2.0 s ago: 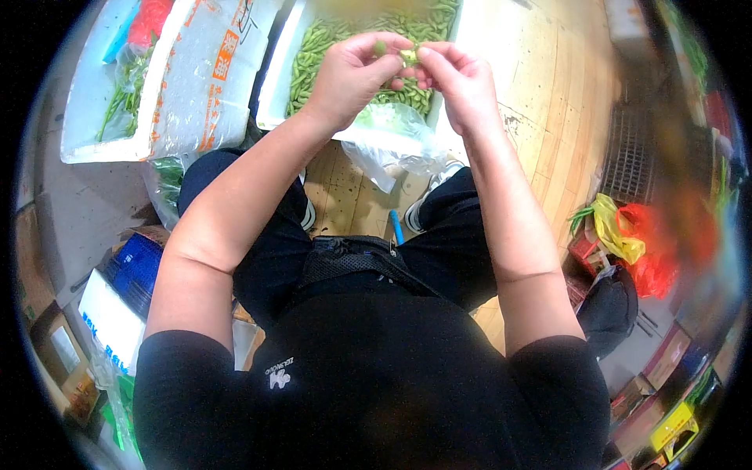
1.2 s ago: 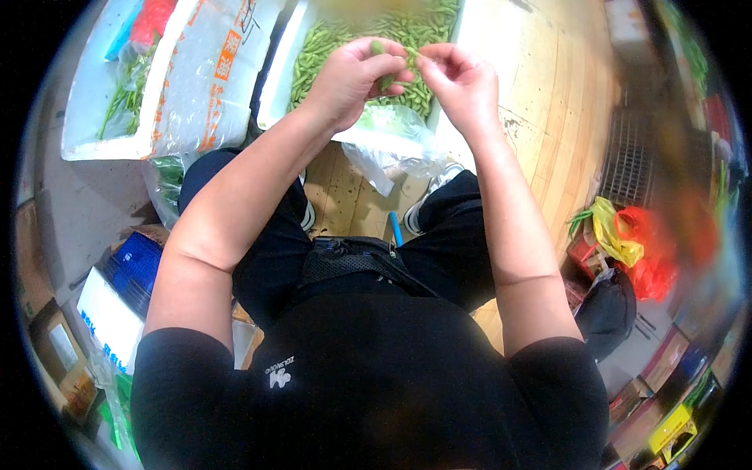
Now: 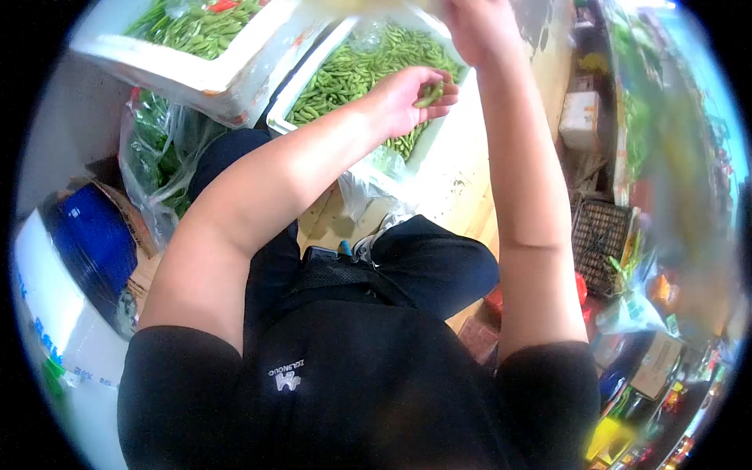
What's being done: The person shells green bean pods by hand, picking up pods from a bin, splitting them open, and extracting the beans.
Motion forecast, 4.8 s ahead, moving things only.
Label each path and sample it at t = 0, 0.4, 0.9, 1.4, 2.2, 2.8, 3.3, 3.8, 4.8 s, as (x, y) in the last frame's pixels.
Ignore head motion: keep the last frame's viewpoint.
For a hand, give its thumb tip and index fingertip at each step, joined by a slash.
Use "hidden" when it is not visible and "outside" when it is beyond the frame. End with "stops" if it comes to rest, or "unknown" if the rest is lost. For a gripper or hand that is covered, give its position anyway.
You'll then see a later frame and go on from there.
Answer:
green bean pod: (432, 94) (425, 75) (450, 121) (441, 130) (443, 129) (462, 127) (458, 127) (466, 130) (465, 137)
green bean pod: (424, 100) (415, 81) (442, 127) (431, 141) (424, 123) (443, 117) (449, 121) stops
left hand: (438, 76)/(448, 78) (424, 57)/(437, 61) (457, 103)/(467, 112) (446, 115)/(453, 126) (439, 101)/(442, 109) (455, 127)/(453, 123) (457, 135)/(457, 126) (461, 138)/(460, 130) (461, 133)/(463, 131)
right hand: outside outside (460, 130)/(461, 108) (448, 146)/(452, 134) (449, 136)/(443, 130) (469, 135)/(470, 127) (467, 131)/(463, 126) (475, 133)/(469, 134) (477, 134)/(471, 132)

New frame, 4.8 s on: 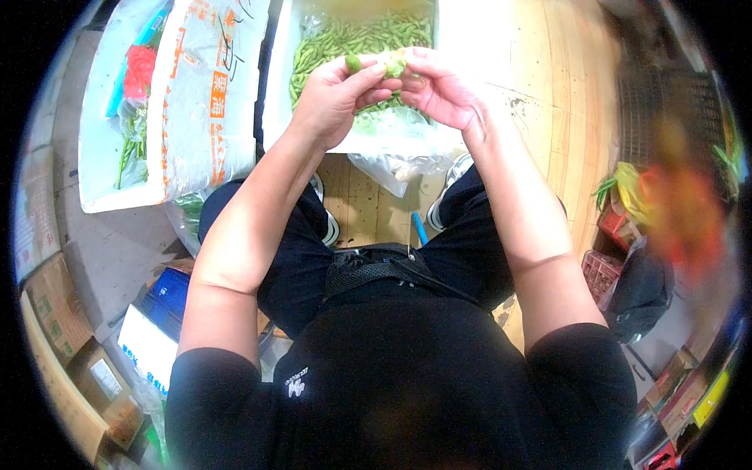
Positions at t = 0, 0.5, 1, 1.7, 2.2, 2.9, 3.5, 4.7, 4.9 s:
green bean pod: (394, 67) (379, 60) (375, 60) (378, 60) (291, 38) hidden hidden hidden hidden
green bean pod: (354, 63) (345, 62) (348, 65) (343, 66) (254, 52) hidden hidden (389, 84) (382, 100)
left hand: (378, 68)/(387, 63) (369, 61)/(379, 61) (364, 59)/(374, 57) (363, 61)/(374, 61) (285, 46)/(289, 38) (157, 75)/(162, 61) (367, 57)/(371, 44) (378, 88)/(379, 82) (374, 96)/(375, 91)
right hand: (407, 53)/(399, 56) (398, 62)/(390, 54) (395, 70)/(386, 55) (393, 59)/(385, 59) (402, 66)/(386, 74) (411, 76)/(392, 57) (392, 57)/(391, 31) (393, 93)/(402, 85) (384, 109)/(394, 103)

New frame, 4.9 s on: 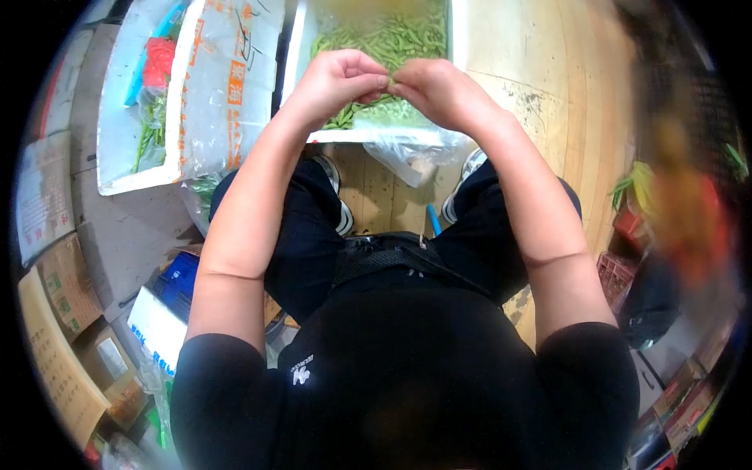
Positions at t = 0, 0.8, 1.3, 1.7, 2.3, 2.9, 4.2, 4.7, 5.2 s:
green bean pod: (391, 83) (396, 69) (413, 41) (440, 24) (394, 52) (395, 60) (396, 53) (135, 92) hidden
left hand: (383, 80)/(384, 75) (378, 65)/(384, 63) (382, 60)/(385, 56) (390, 85)/(409, 79) (386, 56)/(394, 53) (396, 71)/(395, 65) (374, 53)/(386, 57) (135, 97)/(134, 90) (395, 128)/(390, 127)
right hand: (394, 92)/(403, 87) (408, 69)/(400, 95) (423, 38)/(400, 48) (446, 21)/(417, 26) (401, 52)/(397, 50) (409, 51)/(407, 56) (413, 54)/(415, 45) (491, 22)/(478, 14) (524, 17)/(513, 2)

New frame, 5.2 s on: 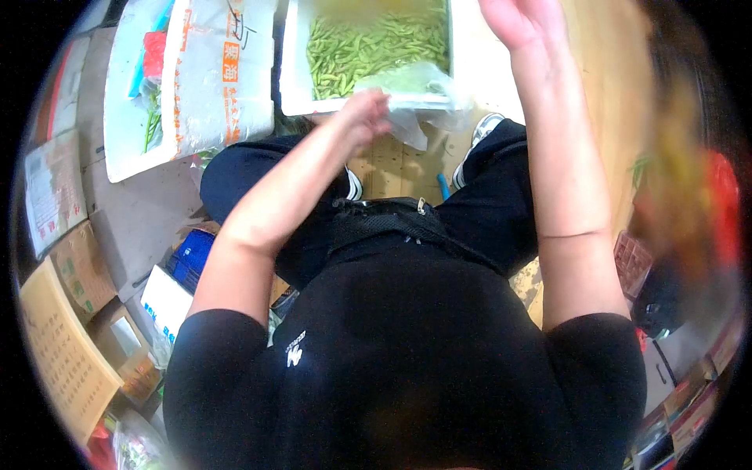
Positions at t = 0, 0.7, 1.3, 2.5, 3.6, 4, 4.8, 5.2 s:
clear plastic bag of shelled beans: (411, 99) (418, 97) (393, 79) (391, 64) (405, 94) stops
green bean pod: hidden hidden hidden hidden outside (322, 16) outside (373, 9)
small bunch of green bean pods: hidden hidden hidden hidden (384, 3) (318, 24) outside (346, 18)
left hand: (390, 91)/(386, 91) (365, 86)/(375, 87) (359, 53)/(371, 54) (368, 80)/(375, 78) (352, 5)/(350, 2) outside outside (371, 17)/(369, 18)
right hand: outside outside (383, 68)/(378, 67) outside (374, 4)/outside outside outside (382, 11)/(378, 2)

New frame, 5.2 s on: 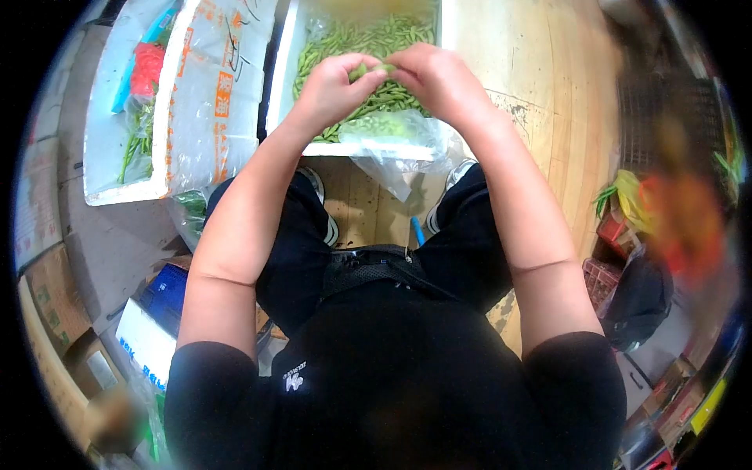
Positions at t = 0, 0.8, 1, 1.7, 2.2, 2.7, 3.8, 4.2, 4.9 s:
green bean pod: (387, 68) (387, 119) (390, 109) (419, 37) (418, 43) (384, 54) (386, 65) stops
small bunch of green bean pods: (357, 73) hidden hidden (356, 94) (359, 97) (345, 69) (355, 80) stops
left hand: (384, 76)/(378, 75) (386, 121)/(382, 134) (383, 100)/(382, 119) (375, 61)/(391, 72) (380, 67)/(393, 67) (380, 65)/(381, 57) (389, 78)/(385, 71) (388, 74)/(386, 65) (389, 77)/(388, 62)
right hand: (397, 74)/(394, 62) (401, 129)/(400, 124) (405, 110)/(398, 109) (430, 25)/(407, 30) (434, 33)/(419, 35) (394, 51)/(387, 46) (396, 62)/(389, 60) (395, 61)/(388, 58) (401, 66)/(396, 56)

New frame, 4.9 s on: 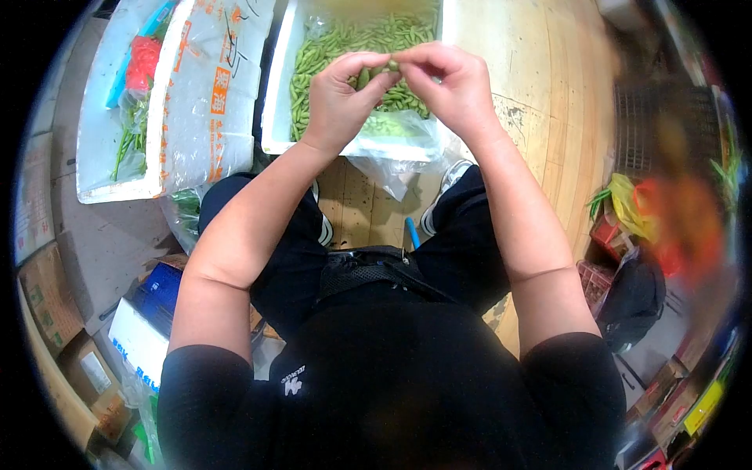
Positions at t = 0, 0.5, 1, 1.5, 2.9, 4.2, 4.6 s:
green bean pod: (392, 66) (393, 75) (399, 72) (400, 73) (377, 65) hidden hidden
small bunch of green bean pods: (362, 79) (366, 85) (367, 84) (355, 76) (338, 73) hidden (346, 89)
left hand: (393, 78)/(392, 62) (390, 86)/(387, 73) (398, 83)/(398, 73) (392, 78)/(389, 66) (373, 72)/(364, 67) (303, 40)/(320, 38) (369, 69)/(369, 51)
right hand: (406, 67)/(401, 57) (400, 79)/(403, 71) (406, 76)/(413, 74) (410, 62)/(406, 58) (399, 62)/(385, 54) (232, 53)/(223, 48) (385, 69)/(382, 59)

